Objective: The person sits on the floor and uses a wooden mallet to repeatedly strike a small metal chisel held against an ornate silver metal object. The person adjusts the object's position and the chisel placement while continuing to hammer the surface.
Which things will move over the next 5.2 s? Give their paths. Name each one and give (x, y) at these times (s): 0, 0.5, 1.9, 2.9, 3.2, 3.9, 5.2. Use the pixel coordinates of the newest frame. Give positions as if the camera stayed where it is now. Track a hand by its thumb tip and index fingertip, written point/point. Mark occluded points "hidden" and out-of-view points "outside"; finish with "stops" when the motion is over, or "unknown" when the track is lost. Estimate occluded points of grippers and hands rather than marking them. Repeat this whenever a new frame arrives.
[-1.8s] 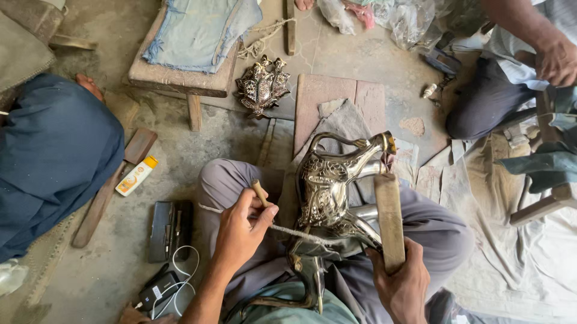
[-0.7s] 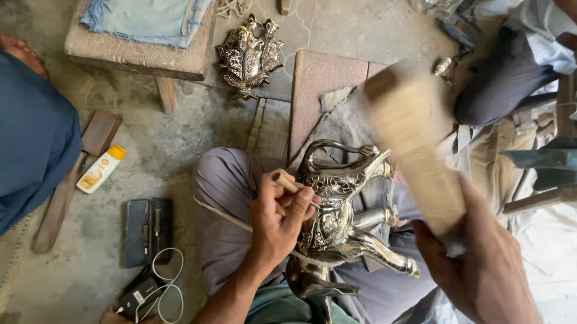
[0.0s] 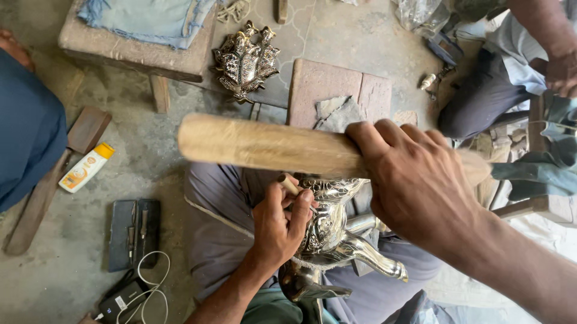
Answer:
wooden mallet stick: (334, 153) (406, 160) (356, 154) (399, 159) (364, 153) (365, 159) (367, 165)
small metal chisel: (296, 191) (302, 191) (301, 192) (307, 194) (305, 192) (306, 195) (305, 199)
left hand: (309, 194)/(301, 189) (314, 194)/(308, 192) (314, 195)/(308, 195) (317, 197)/(313, 190) (317, 197)/(312, 185) (317, 198)/(312, 200) (314, 200)/(313, 201)
right hand: (381, 160)/(352, 128) (403, 152)/(384, 142) (386, 155)/(367, 127) (402, 149)/(387, 139) (399, 159)/(388, 142) (399, 158)/(383, 142) (400, 160)/(382, 143)

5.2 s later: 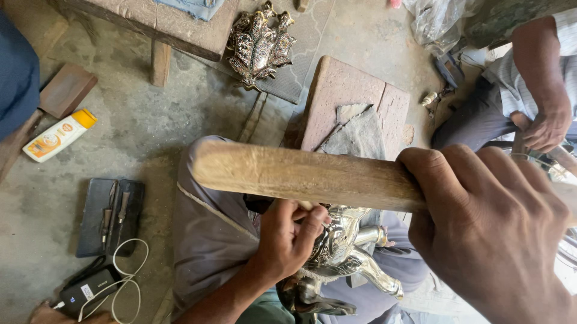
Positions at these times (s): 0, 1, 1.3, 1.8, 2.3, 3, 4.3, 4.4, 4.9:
wooden mallet stick: (392, 184) (414, 198) (406, 201) (436, 217) (432, 286) (411, 289) (373, 315) (414, 323) (382, 309)
small metal chisel: (308, 207) (312, 210) (312, 208) (299, 204) (263, 206) (378, 235) (368, 273) stops
ornate silver cow figurine: (337, 234) (335, 231) (335, 231) (329, 227) (329, 217) (335, 212) stops
left hand: (319, 209)/(315, 209) (323, 215)/(320, 211) (324, 214)/(320, 210) (307, 206)/(304, 205) (278, 214)/(266, 191) (367, 258)/(376, 235) (353, 279)/(370, 267) stops
right hand: (429, 186)/(415, 164) (421, 191)/(411, 168) (428, 210)/(414, 179) (444, 218)/(440, 201) (402, 298)/(407, 305) (382, 302)/(389, 298) (366, 319)/(379, 308) (370, 322)/(379, 311) (372, 323)/(386, 312)

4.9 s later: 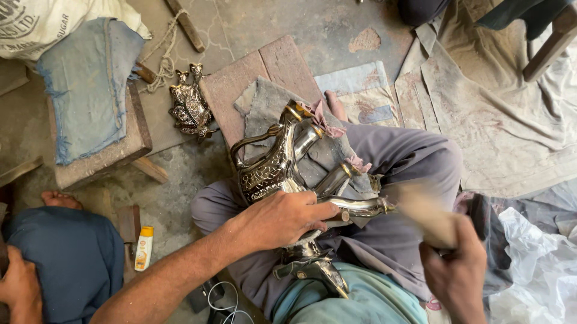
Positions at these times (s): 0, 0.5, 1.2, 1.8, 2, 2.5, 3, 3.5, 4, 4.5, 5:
wooden mallet stick: (431, 219) (432, 224) (428, 237) (486, 218) (434, 231) (437, 223) (444, 210) (470, 185) (433, 211) (474, 189) (445, 205)
small metal chisel: (339, 217) (338, 215) (339, 215) (339, 209) (341, 213) (340, 212) (341, 210) (341, 211) (341, 210) stops
left hand: (324, 229)/(335, 212) (323, 227)/(335, 209) (326, 226)/(337, 208) (332, 227)/(337, 208) (332, 229)/(337, 210) (331, 227)/(337, 207) (332, 226)/(338, 205) (331, 227)/(338, 205) (332, 224)/(340, 204) (333, 221)/(341, 200) (332, 219)/(342, 196)
right hand: (426, 238)/(437, 220) (415, 242)/(424, 224) (428, 246)/(432, 225) (418, 254)/(439, 199) (429, 244)/(425, 196) (432, 233)/(437, 187) (422, 228)/(430, 191) (425, 215)/(431, 196) (433, 219)/(427, 193) (424, 215)/(432, 204) (448, 209)/(457, 198)

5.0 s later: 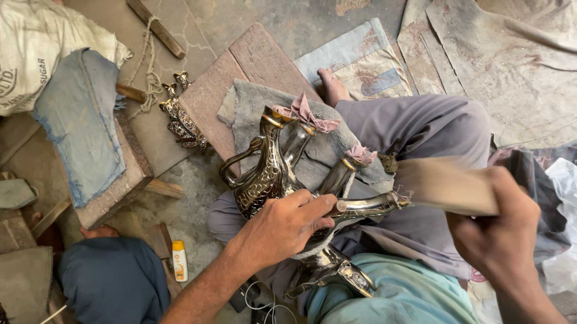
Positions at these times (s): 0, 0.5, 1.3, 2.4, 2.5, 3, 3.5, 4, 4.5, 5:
wooden mallet stick: (455, 189) (451, 202) (417, 155) (318, 211) (295, 240) (333, 198) (319, 203) (320, 199) (301, 212) (339, 220)
small metal chisel: (336, 208) (335, 203) (253, 254) hidden hidden hidden hidden hidden hidden hidden
ornate silver cow figurine: (279, 195) (279, 195) (257, 209) (271, 202) (272, 199) (264, 205) (266, 199) (264, 200) (259, 201) (258, 206)
left hand: (327, 223)/(334, 198) (325, 221)/(332, 194) (274, 240)/(253, 238) (298, 237)/(290, 228) (299, 237)/(292, 228) (297, 240)/(277, 236) (292, 235)/(284, 226) (289, 234)/(281, 225) (287, 239)/(275, 226) (293, 260)/(290, 253)
right hand: (460, 193)/(470, 179) (454, 222)/(452, 198) (423, 206)/(439, 151) (335, 205)/(296, 191) (320, 234)/(287, 203) (334, 190)/(311, 180) (346, 198)/(308, 173) (332, 194)/(291, 181) (328, 204)/(300, 187) (362, 223)/(325, 195)

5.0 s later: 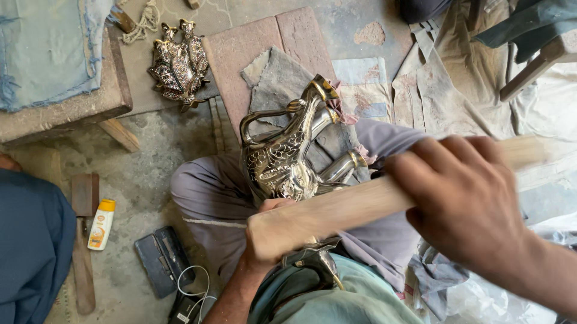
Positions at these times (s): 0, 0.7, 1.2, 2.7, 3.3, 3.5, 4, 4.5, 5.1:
wooden mallet stick: (392, 193) (429, 144) (439, 165) (425, 163) (412, 162) (420, 159) (412, 152) (416, 171) (399, 156)
small metal chisel: hidden (316, 172) (321, 170) (327, 170) (324, 168) (326, 165) (320, 184) stops
ornate silver cow figurine: (285, 176) (295, 172) (301, 169) stops
left hand: (306, 236)/(308, 228) (327, 183)/(316, 163) (332, 180)/(321, 164) (335, 181)/(328, 160) (334, 177)/(324, 162) (336, 175)/(327, 159) (332, 192)/(324, 178) stops
right hand: (407, 202)/(393, 167) (449, 209)/(459, 143) (458, 177)/(437, 144) (448, 188)/(456, 145) (442, 182)/(444, 147) (443, 179)/(444, 147) (434, 179)/(439, 158) (428, 175)/(416, 154) (421, 168)/(417, 143)

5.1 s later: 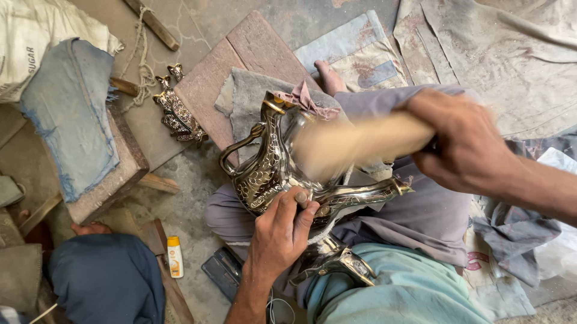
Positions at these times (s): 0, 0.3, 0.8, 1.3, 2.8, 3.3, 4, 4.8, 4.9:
wooden mallet stick: (383, 137) (412, 137) (419, 147) (480, 83) (405, 183) (411, 191) (440, 165) (415, 176) (416, 179)
small metal chisel: (302, 200) (304, 198) (306, 195) (309, 192) hidden hidden (299, 213) (309, 222) hidden
left hand: (316, 204)/(303, 190) (316, 209)/(308, 193) (320, 210)/(313, 185) (316, 206)/(309, 184) (312, 222)/(305, 199) (310, 222)/(305, 198) (309, 217)/(305, 201) (315, 226)/(311, 213) (313, 227)/(312, 212)
right hand: (417, 141)/(399, 116) (424, 144)/(400, 122) (435, 147)/(420, 124) (421, 154)/(420, 144) (419, 191)/(410, 166) (425, 206)/(418, 175) (434, 172)/(423, 153) (432, 189)/(414, 152) (435, 186)/(408, 159)

